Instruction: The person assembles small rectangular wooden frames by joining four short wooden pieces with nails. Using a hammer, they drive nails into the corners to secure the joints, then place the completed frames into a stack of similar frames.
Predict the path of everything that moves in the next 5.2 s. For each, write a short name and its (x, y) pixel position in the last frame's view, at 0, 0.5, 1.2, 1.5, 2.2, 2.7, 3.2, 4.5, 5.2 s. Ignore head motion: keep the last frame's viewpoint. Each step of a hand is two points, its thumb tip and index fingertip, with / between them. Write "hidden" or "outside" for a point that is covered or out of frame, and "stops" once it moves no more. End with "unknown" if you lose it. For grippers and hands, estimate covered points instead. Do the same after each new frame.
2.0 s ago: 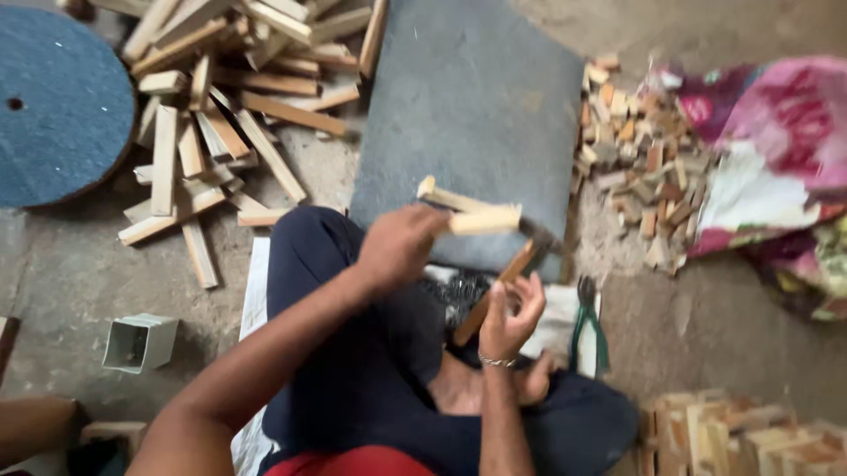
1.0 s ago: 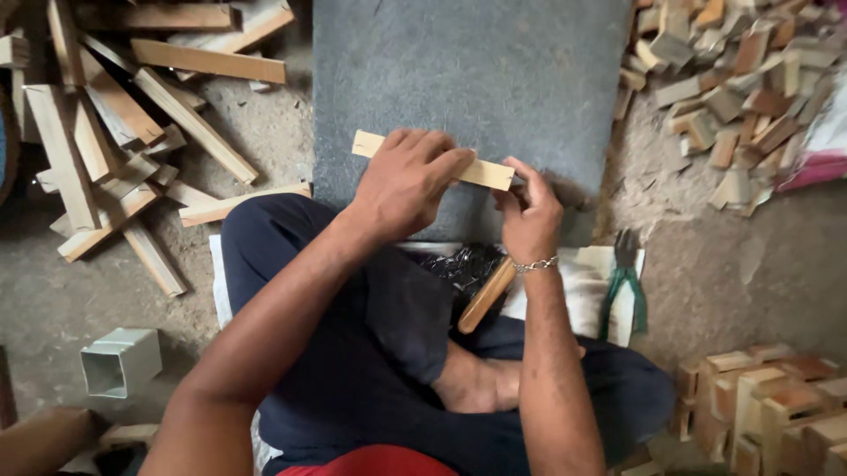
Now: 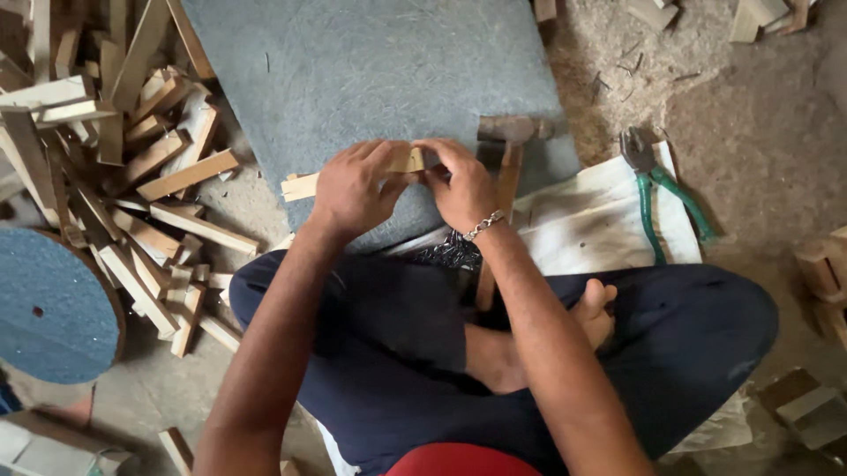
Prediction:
hammer with wooden handle: (504, 196) (504, 196) (501, 194) (485, 227) (513, 190) (500, 195) (490, 200) stops
long pale wooden strip: (353, 175) (352, 169) (341, 170) (344, 173) (344, 165) (350, 154) (350, 153) (380, 167) (366, 170)
U-shaped three-piece wooden frame: (357, 184) (355, 179) (353, 175) (356, 179) (355, 170) (376, 156) (357, 163) (387, 174) hidden
left hand: (411, 179)/(406, 149) (407, 177)/(402, 148) (404, 169)/(382, 114) (404, 172)/(354, 88) (403, 169)/(337, 82) (357, 117)/(312, 84) (322, 164)/(303, 162) (415, 153)/(419, 150) (410, 156)/(413, 147)
right hand: (429, 170)/(418, 139) (425, 168)/(415, 137) (479, 223)/(484, 210) (475, 270)/(480, 264) (482, 252)/(505, 243) (479, 221)/(489, 219) (437, 193)/(453, 148) (426, 157)/(436, 131) (429, 153)/(412, 124)

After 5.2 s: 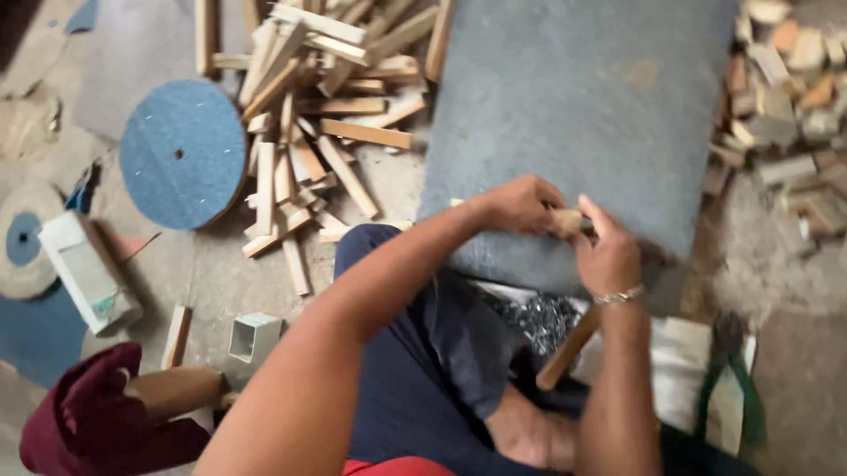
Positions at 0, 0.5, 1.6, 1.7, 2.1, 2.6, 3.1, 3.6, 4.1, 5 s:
long pale wooden strip: (519, 216) (509, 210) (507, 207) (507, 207) (507, 208) (520, 213) (504, 209) (505, 261) (503, 267) (511, 313)
U-shaped three-piece wooden frame: hidden hidden (508, 216) (508, 215) (507, 216) (521, 220) (505, 216) (546, 230) (541, 238) (483, 355)
left hand: (561, 226)/(562, 222) (556, 222)/(553, 218) (549, 219)/(552, 201) (548, 219)/(551, 201) (548, 223)/(551, 201) (539, 231)/(548, 208) (537, 232)/(542, 207) (519, 286)/(525, 264) (513, 302)/(526, 282) (533, 372)/(552, 342)
right hand: (576, 232)/(579, 206) (568, 225)/(568, 199) (563, 224)/(574, 202) (566, 226)/(572, 196) (573, 218)/(566, 194) (573, 320)/(616, 309) (567, 296)/(585, 285) (550, 284)/(540, 274) (529, 313)/(541, 282) (568, 377)/(566, 341)

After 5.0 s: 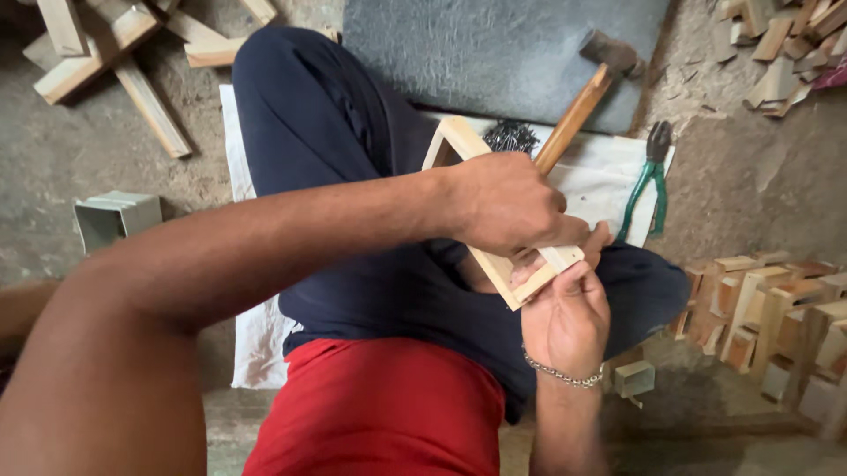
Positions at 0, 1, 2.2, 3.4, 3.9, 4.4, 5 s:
long pale wooden strip: (510, 196) (506, 166) (492, 50) (488, 47) (496, 50) (503, 58) (505, 55)
U-shaped three-piece wooden frame: (474, 245) (485, 234) (492, 63) (488, 60) (496, 62) hidden hidden
left hand: (531, 259)/(557, 228) (541, 214)/(563, 197) (524, 78)/(558, 51) (528, 69)/(521, 67) (536, 75)/(532, 69) (534, 81)/(525, 75) (538, 82)/(535, 76)
right hand: (582, 268)/(571, 227) (610, 247)/(567, 194) (522, 88)/(559, 53) (525, 90)/(551, 54) (532, 89)/(560, 61) (521, 86)/(560, 75) (537, 88)/(574, 70)

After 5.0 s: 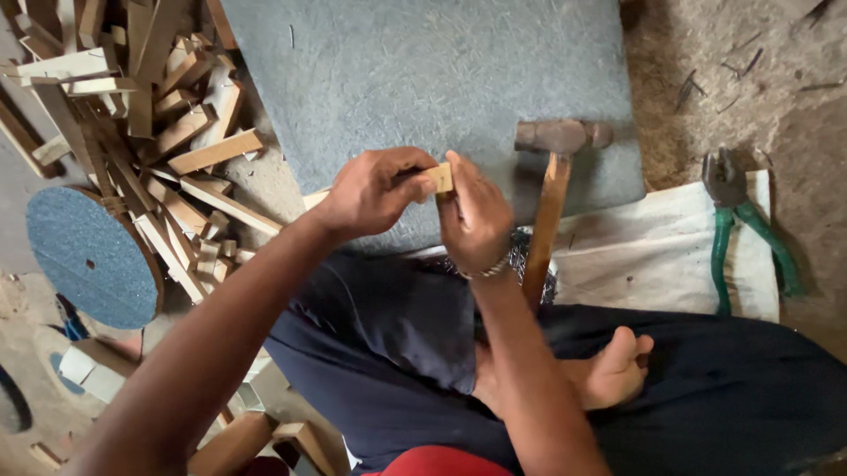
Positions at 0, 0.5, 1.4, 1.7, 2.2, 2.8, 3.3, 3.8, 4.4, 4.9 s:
hammer with wooden handle: (548, 212) (548, 212) (541, 203) (541, 206) (539, 197) (536, 188) stops
long pale wooden strip: (379, 190) (377, 192) (372, 181) (371, 178) (383, 179) (374, 175) (395, 279) (478, 362) hidden hidden
U-shaped three-piece wooden frame: hidden (383, 200) (375, 190) (375, 187) (385, 189) (378, 184) (400, 208) (535, 325) hidden hidden
left hand: (430, 185)/(433, 174) (425, 189)/(432, 176) (427, 180)/(414, 165) (425, 176)/(411, 160) (430, 176)/(402, 127) (427, 180)/(419, 146) (387, 379)/(352, 355) (447, 300)/(441, 264) (492, 221)/(489, 205) (490, 229)/(487, 212)
right hand: (442, 183)/(455, 153) (443, 189)/(445, 155) (513, 212)/(561, 190) (520, 238)/(528, 226) (504, 342)/(527, 297) (522, 225)/(531, 224) (485, 257)/(522, 215) outside unknown

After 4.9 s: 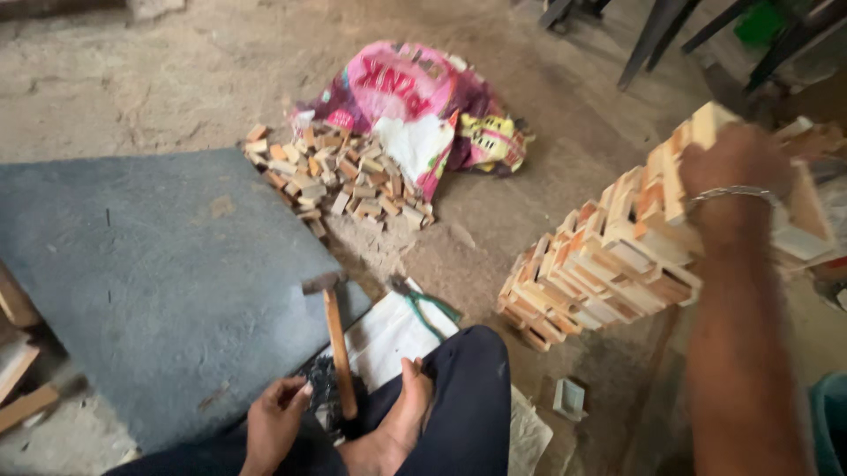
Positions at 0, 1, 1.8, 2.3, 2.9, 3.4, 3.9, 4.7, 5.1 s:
left hand: (306, 389)/(300, 383) outside outside outside outside/(390, 475) stops
right hand: (695, 147)/(722, 143) (532, 370)/(533, 362) (522, 350)/(526, 335) (525, 341)/(533, 327) (532, 331)/(540, 319) (534, 321)/(542, 309) (539, 317)/(545, 304) (552, 309)/(558, 302) (558, 306)/(566, 297)

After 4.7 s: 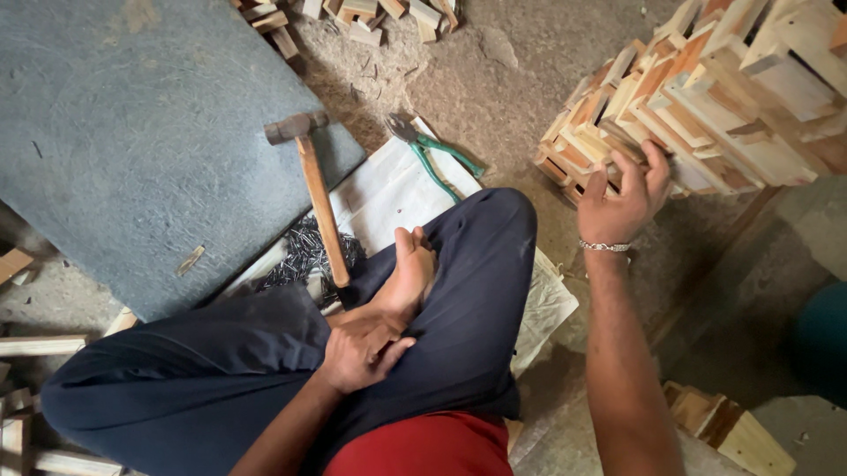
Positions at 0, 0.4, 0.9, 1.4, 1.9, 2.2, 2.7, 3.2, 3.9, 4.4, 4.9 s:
left hand: (410, 345)/(393, 340) (411, 345)/(394, 340) (411, 345)/(394, 339) (411, 343)/(395, 338) (413, 342)/(398, 336) (413, 342)/(399, 336) (415, 341)/(398, 334) (415, 338)/(396, 334) (417, 336)/(400, 331) (416, 335)/(399, 330) (420, 334)/(421, 328)
right hand: (602, 167)/(613, 158) (612, 165)/(627, 153) (626, 158)/(642, 143) (643, 152)/(662, 138) (673, 140)/(693, 125) (688, 133)/(706, 119) (722, 117)/(745, 105) (766, 104)/(786, 90) (839, 75)/outside outside (621, 168)/(619, 170)

